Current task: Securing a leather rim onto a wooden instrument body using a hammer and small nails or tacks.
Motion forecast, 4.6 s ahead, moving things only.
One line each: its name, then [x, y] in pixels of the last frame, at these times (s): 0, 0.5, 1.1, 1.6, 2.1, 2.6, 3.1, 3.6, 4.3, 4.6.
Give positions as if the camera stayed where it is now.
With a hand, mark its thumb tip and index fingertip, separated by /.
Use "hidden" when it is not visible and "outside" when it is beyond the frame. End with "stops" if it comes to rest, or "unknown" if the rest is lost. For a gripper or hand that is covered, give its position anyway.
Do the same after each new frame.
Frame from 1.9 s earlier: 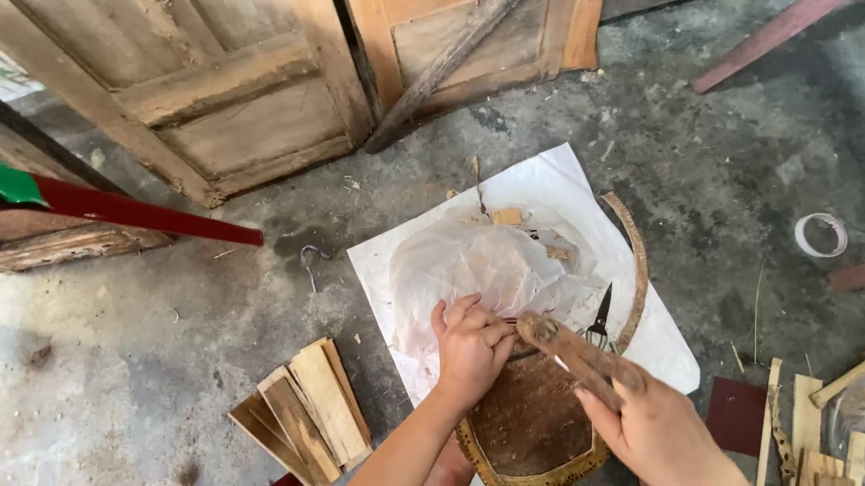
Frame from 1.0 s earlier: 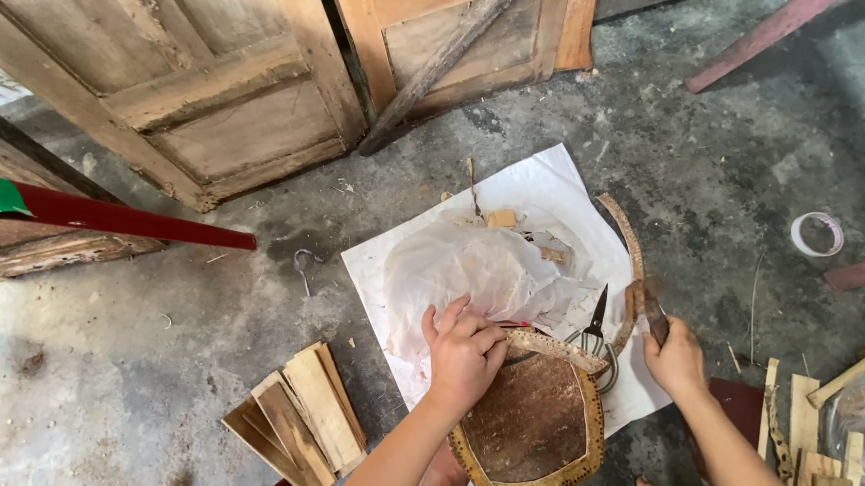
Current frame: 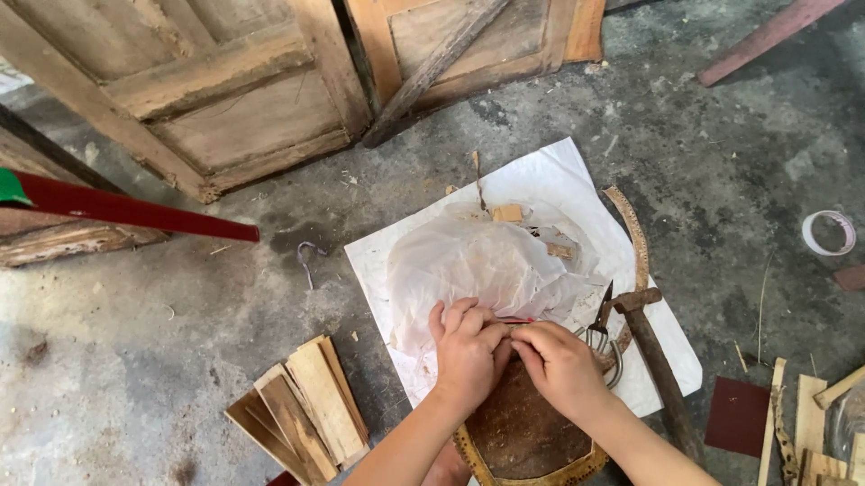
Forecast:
pale leather rim strip: [519, 329] [510, 336] [520, 333] [516, 334] [510, 336] [513, 334] [555, 345] [558, 344] [552, 344] [514, 337]
left hand: [508, 338]/[507, 336] [494, 354]/[495, 320] [508, 332]/[507, 326] [495, 336]/[496, 329] [504, 347]/[508, 329] [502, 344]/[508, 331] stops
right hand: [518, 348]/[515, 335] [523, 337]/[523, 327] [538, 336]/[535, 329] [525, 340]/[527, 331] [521, 342]/[521, 333] [519, 347]/[516, 337] [637, 315]/[641, 306] [641, 368]/[663, 346] [586, 337]/[581, 329] [519, 350]/[516, 339]

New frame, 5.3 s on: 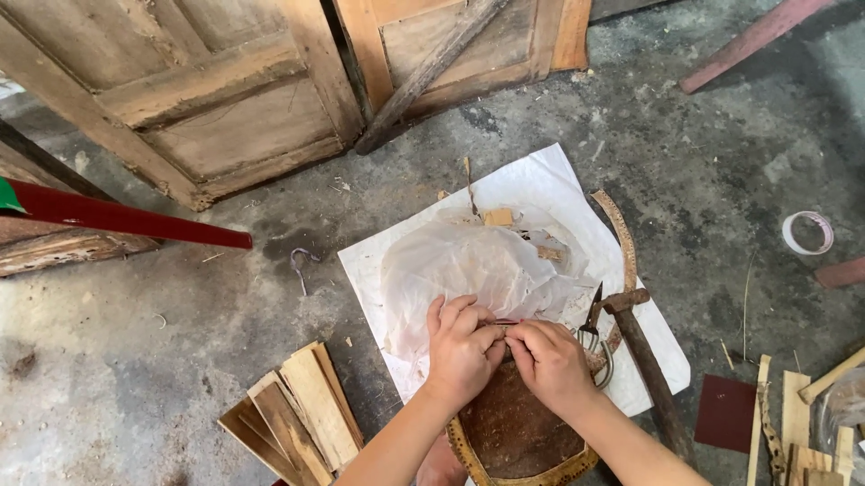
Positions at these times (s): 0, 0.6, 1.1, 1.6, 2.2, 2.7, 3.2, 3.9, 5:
rusty claw hammer: [646, 359] [646, 359] [643, 350] [639, 339] [638, 340] [568, 359] [563, 363] [592, 349] [566, 359]
pale leather rim strip: [508, 331] [507, 329] [552, 340] [554, 342] [551, 340] [511, 327] [509, 329] [532, 335] [510, 333]
right hand: [513, 343]/[512, 331] [515, 343]/[510, 328] [655, 342]/[668, 333] [635, 357]/[649, 341] [645, 384]/[639, 366] [583, 398]/[595, 370] [581, 408]/[573, 357] [598, 392]/[605, 352] [580, 405]/[589, 356]

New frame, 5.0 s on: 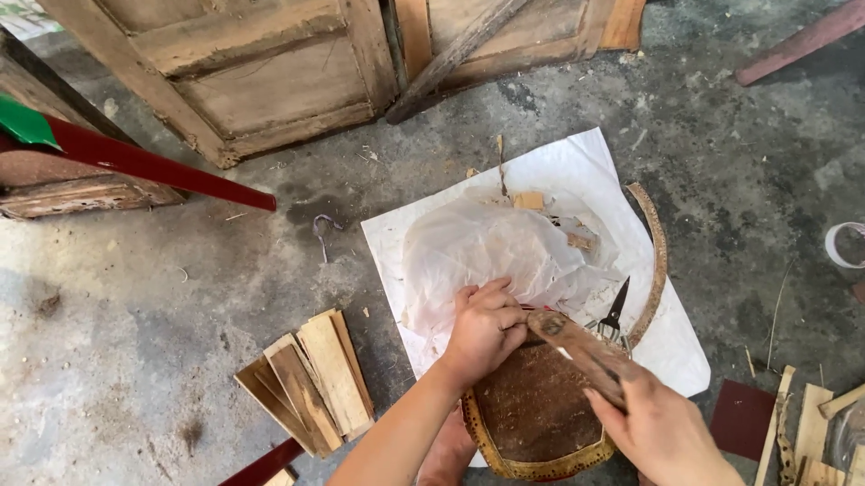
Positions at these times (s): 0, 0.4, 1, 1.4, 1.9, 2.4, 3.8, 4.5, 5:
rusty claw hammer: [587, 356] [582, 364] [613, 348] [661, 306] [631, 330] [640, 334] [647, 362] stops
pale leather rim strip: [532, 324] [579, 333] [546, 324] [573, 333] [574, 332] [573, 334] [556, 326] [542, 323] [533, 320]
right hand: [597, 404]/[611, 356] [595, 408]/[592, 358] [610, 387]/[625, 389] [658, 330]/[675, 307] [631, 354]/[645, 335] [638, 319]/[649, 298] [547, 332]/[541, 316] [545, 324]/[544, 319] [537, 332]/[534, 320]

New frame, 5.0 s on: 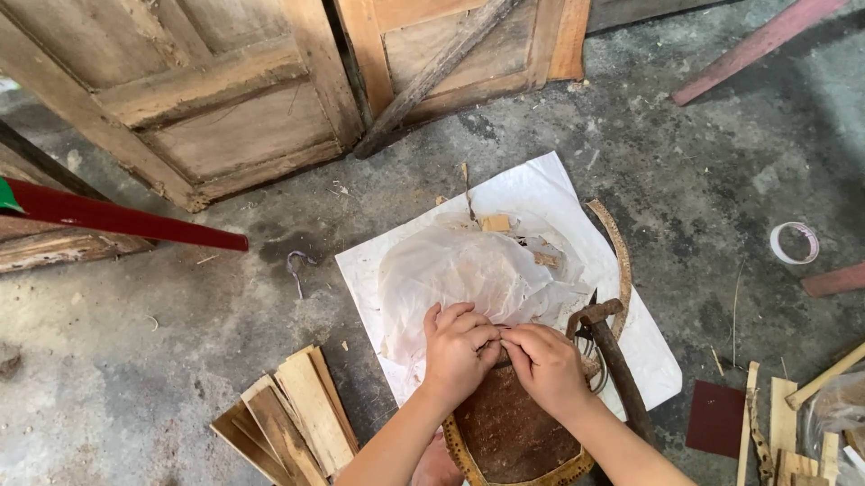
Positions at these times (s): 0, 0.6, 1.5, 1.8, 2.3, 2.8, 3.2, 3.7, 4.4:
pale leather rim strip: [506, 335] [500, 336] [500, 336] [500, 338] [502, 337] [505, 336] [503, 332] [506, 331] [547, 342]
left hand: [495, 344]/[494, 342] [484, 334]/[484, 331] [489, 330]/[484, 333] [488, 330]/[478, 337] [485, 331]/[474, 336] [495, 344]/[498, 341] stops
right hand: [510, 346]/[506, 335] [514, 344]/[510, 335] [518, 340]/[509, 329] [516, 341]/[506, 330] [516, 341]/[507, 330] [514, 341]/[505, 330] [513, 341]/[506, 327] [513, 338]/[508, 329] [619, 354]/[632, 340]

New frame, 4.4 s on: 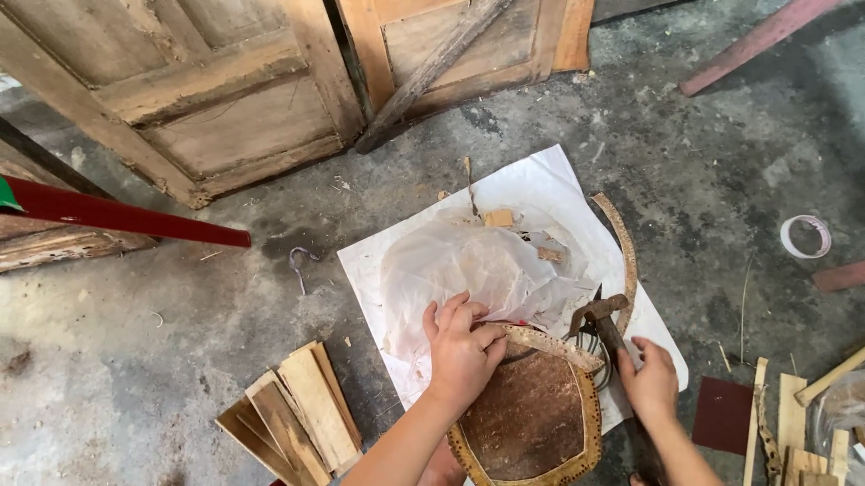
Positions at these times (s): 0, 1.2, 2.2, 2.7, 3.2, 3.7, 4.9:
rusty claw hammer: [618, 351] [612, 342] [573, 360] [561, 364] [557, 368] [624, 324] [564, 364]
pale leather rim strip: [549, 344] [552, 345] [512, 332] [508, 331] [541, 338] [548, 342] [511, 330]
right hand: [623, 354]/[637, 340] [611, 365]/[625, 352] [585, 397]/[576, 353] [574, 405]/[580, 365] [571, 408]/[582, 377] [624, 363]/[629, 345] [575, 404]/[584, 367]

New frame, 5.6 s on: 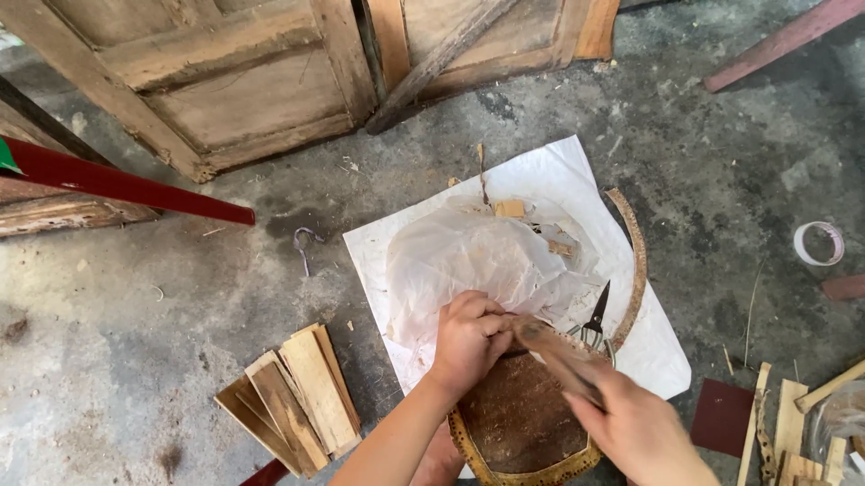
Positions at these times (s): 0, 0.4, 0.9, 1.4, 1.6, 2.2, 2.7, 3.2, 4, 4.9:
rusty claw hammer: [565, 362] [562, 362] [571, 352] [584, 357] [575, 352] [626, 315] [625, 321] [620, 340] [652, 355] [666, 370]
pale leather rim strip: [515, 325] [515, 328] [518, 324] [518, 327] [520, 328] [557, 337] [559, 339] [561, 335] [563, 336] [519, 319]
right hand: [574, 408]/[581, 363] [570, 403]/[573, 359] [574, 392]/[584, 369] [587, 409]/[586, 364] [580, 397]/[589, 352] [622, 355]/[638, 357] [628, 353]/[644, 329] [618, 367]/[634, 349] [644, 374]/[666, 360] [526, 334]/[522, 320]

